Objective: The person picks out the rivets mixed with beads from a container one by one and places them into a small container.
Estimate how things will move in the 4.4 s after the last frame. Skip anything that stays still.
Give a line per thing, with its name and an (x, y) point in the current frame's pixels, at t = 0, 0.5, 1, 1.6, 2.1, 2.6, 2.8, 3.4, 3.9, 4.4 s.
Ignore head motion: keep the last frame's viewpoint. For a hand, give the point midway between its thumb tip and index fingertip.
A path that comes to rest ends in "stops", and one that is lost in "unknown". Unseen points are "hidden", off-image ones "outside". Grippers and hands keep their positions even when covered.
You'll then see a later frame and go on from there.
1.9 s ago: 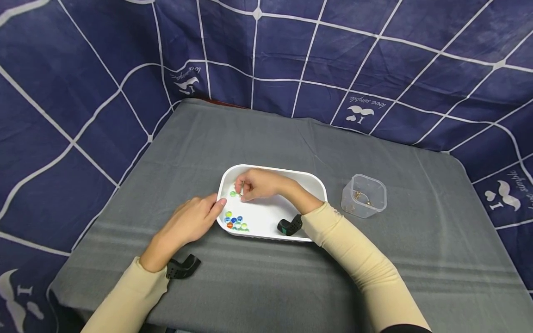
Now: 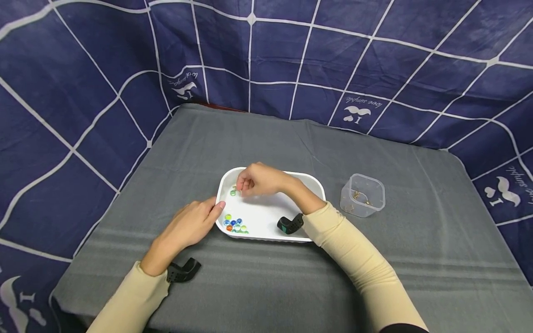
small gold rivet: (241, 192) (242, 189) (245, 186) (255, 181) (268, 183) (279, 184) (285, 182) (301, 180) (316, 179) (326, 179)
right hand: (238, 194) (238, 190) (242, 188) (253, 184) (265, 185) (277, 186) (283, 184) (300, 181) (315, 181) (325, 181)

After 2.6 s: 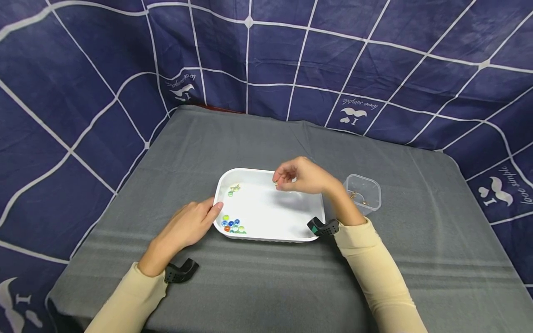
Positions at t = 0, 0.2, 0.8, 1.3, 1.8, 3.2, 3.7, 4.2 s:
small gold rivet: (277, 184) (283, 182) (298, 180) (312, 180) (323, 179) (357, 171) (367, 170) hidden
right hand: (274, 186) (280, 184) (297, 182) (311, 182) (322, 182) (357, 173) (367, 172) (370, 172)

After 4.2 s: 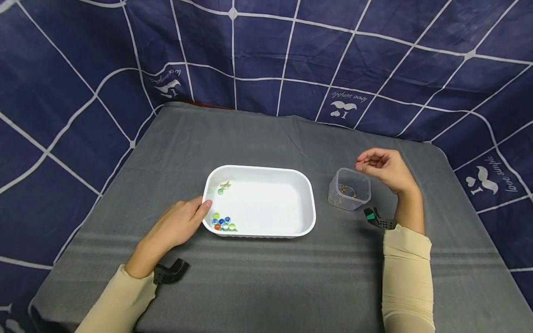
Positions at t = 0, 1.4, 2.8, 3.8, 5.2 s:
right hand: (359, 165) (346, 163) (314, 150) (279, 144) (235, 160)

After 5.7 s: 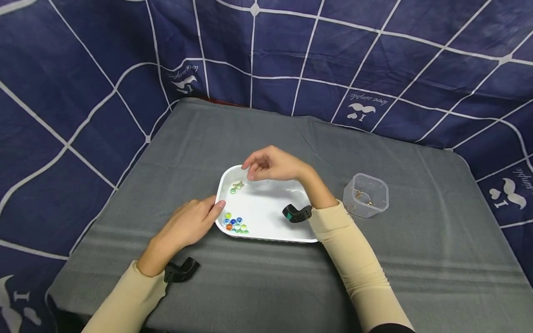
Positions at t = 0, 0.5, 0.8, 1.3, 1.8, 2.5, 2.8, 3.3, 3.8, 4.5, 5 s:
small gold rivet: (242, 183) (242, 183) (242, 183) (242, 183) (247, 193) (248, 198) (249, 200) (251, 197) (253, 195) (252, 188) (254, 185)
right hand: (244, 174) (239, 189) (236, 192) (238, 191) (242, 197) (246, 200) (247, 201) (251, 199) (252, 195) (251, 189) (252, 186)

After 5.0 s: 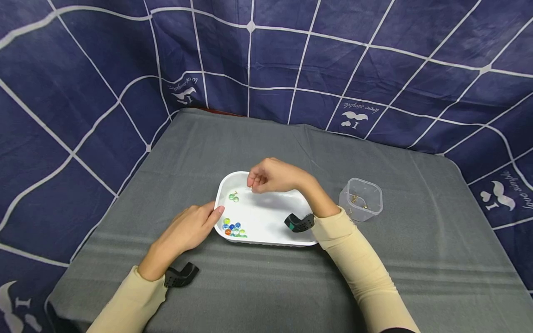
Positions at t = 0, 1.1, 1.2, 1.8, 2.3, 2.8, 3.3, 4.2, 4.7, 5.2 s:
small gold rivet: (251, 189) (275, 189) (278, 189) (290, 189) (302, 183) (316, 179) (334, 177) (356, 173) (365, 173) hidden
right hand: (249, 190) (275, 191) (278, 190) (290, 191) (301, 186) (315, 181) (335, 179) (356, 175) (367, 175) (376, 175)

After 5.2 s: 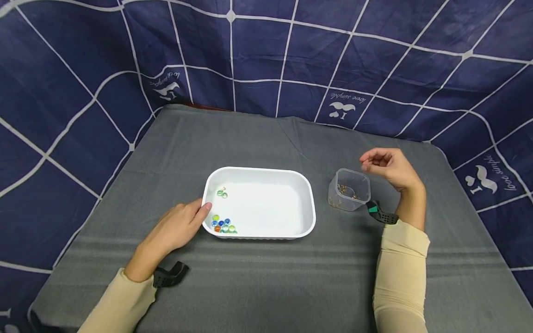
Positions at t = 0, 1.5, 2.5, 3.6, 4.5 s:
right hand: (363, 165) (348, 159) (317, 155) (278, 150) (245, 155)

